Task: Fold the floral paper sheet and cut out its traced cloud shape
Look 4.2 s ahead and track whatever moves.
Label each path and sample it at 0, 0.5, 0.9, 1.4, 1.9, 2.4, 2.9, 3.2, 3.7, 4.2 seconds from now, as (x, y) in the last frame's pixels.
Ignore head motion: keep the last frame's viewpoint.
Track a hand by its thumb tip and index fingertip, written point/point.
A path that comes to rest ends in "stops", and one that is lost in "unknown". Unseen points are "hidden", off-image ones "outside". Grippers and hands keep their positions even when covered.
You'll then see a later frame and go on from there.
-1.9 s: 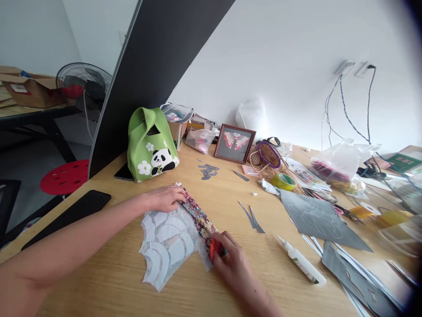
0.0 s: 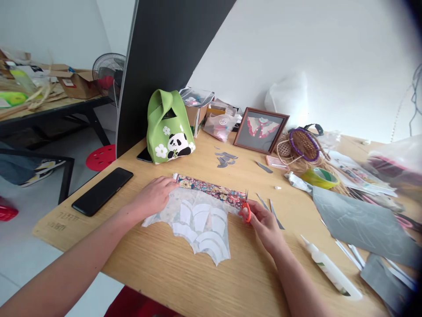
small orange-handled scissors: (246, 209) (246, 210) (246, 210) (250, 207) (257, 204) (267, 202) (255, 208) (251, 209) (251, 207) (247, 203)
left hand: (166, 192)/(180, 186) (172, 228)/(186, 223) (197, 270)/(206, 256) (210, 285)/(220, 262) (208, 287)/(223, 265) (206, 289)/(220, 265) (145, 237)/(144, 216) (149, 236)/(147, 215) (148, 237)/(148, 216) (150, 243)/(151, 217)
right hand: (243, 209)/(240, 204) (243, 208)/(239, 205) (244, 209)/(240, 204) (246, 208)/(243, 200) (256, 207)/(256, 195) (266, 206)/(266, 194) (254, 211)/(254, 199) (250, 213)/(248, 201) (247, 210)/(247, 200) (245, 206)/(246, 197)

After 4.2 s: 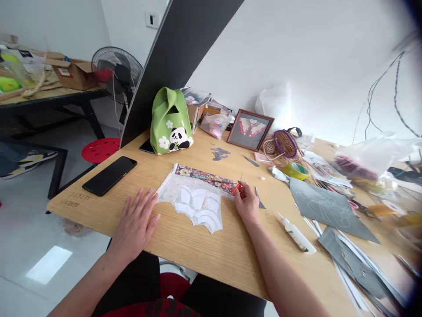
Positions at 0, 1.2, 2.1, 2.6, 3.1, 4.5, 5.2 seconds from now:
floral paper sheet with white cloud templates: (196, 193) (196, 193) (195, 192) (195, 192) (195, 197) (196, 210) (193, 214)
small orange-handled scissors: (237, 187) (238, 188) (221, 230) (218, 234) (219, 246) (217, 272) (218, 304)
left hand: (158, 215)/(158, 196) (174, 208)/(177, 188) unknown
right hand: (236, 189)/(237, 183) (235, 190)/(236, 184) (220, 230)/(215, 215) (219, 234)/(213, 219) (219, 247)/(212, 229) (218, 273)/(211, 250) (214, 308)/(214, 282)

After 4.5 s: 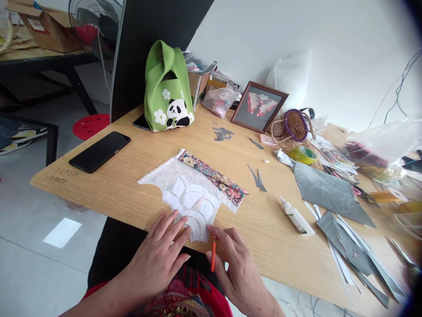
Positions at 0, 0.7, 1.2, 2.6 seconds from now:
small orange-handled scissors: (214, 252) (213, 280) (208, 296) (211, 284)
left hand: (184, 251)/(192, 231) (193, 247)/(194, 261) (200, 251)/(195, 260) (197, 257)/(192, 272)
right hand: (215, 253)/(208, 231) (209, 284)/(209, 260) (203, 305)/(199, 299) (209, 290)/(206, 270)

